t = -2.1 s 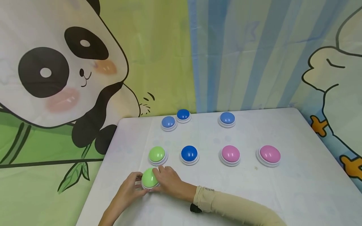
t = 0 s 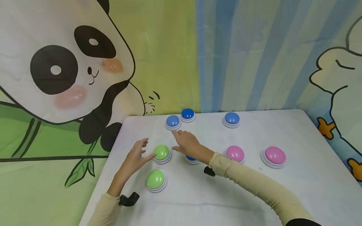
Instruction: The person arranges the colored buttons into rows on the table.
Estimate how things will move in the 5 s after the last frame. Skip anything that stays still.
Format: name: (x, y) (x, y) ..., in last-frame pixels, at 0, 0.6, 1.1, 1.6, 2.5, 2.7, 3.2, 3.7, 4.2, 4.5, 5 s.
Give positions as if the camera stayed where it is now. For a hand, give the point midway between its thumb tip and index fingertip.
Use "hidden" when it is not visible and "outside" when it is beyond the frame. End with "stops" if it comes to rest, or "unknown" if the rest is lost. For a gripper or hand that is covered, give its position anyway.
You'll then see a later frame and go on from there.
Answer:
light blue button with white base: (173, 122) (172, 122) (172, 123) (172, 123) (186, 138) (188, 142) (193, 161) (194, 178) (193, 181) stops
left hand: (150, 148) (167, 121) (170, 126) (170, 125) (182, 140) (184, 144) (189, 162) (192, 179) (191, 183) stops
right hand: (171, 142) (176, 123) (173, 125) (173, 123) (185, 141) (187, 144) (192, 165) (192, 181) stops

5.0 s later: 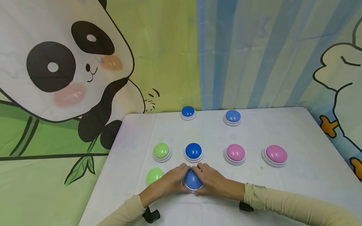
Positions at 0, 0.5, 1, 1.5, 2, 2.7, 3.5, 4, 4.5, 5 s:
dark blue button with white base: (188, 112) (188, 112) (188, 112) (187, 113) (187, 113) (188, 111) (200, 131) (210, 161) (232, 169) (243, 176)
left hand: (191, 181) (179, 142) (178, 114) (183, 117) (185, 117) (185, 113) (194, 134) (205, 165) (226, 173) (238, 177)
right hand: (191, 183) (195, 140) (192, 116) (189, 115) (190, 114) (189, 111) (201, 135) (211, 165) (232, 174) (244, 180)

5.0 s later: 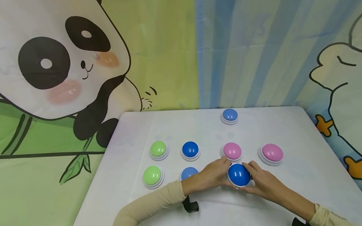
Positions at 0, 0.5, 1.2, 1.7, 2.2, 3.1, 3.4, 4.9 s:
light blue button with white base: (230, 116) (230, 116) (230, 116) (230, 116) (230, 116) (230, 116) (230, 116) (233, 139)
left hand: (234, 176) (231, 182) (230, 183) (229, 183) (218, 126) (224, 118) (224, 118) (226, 142)
right hand: (240, 179) (238, 182) (237, 183) (239, 183) (244, 131) (231, 118) (230, 119) (234, 143)

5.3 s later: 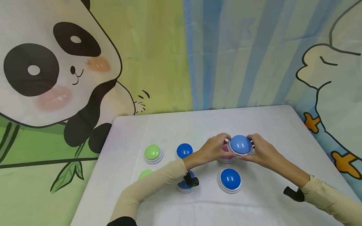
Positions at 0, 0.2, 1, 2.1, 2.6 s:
light blue button with white base: (240, 146) (250, 148) (268, 169) (272, 186) (271, 186)
left hand: (233, 149) (242, 152) (260, 171) (265, 189) unknown
right hand: (243, 149) (252, 153) (269, 173) (272, 189) unknown

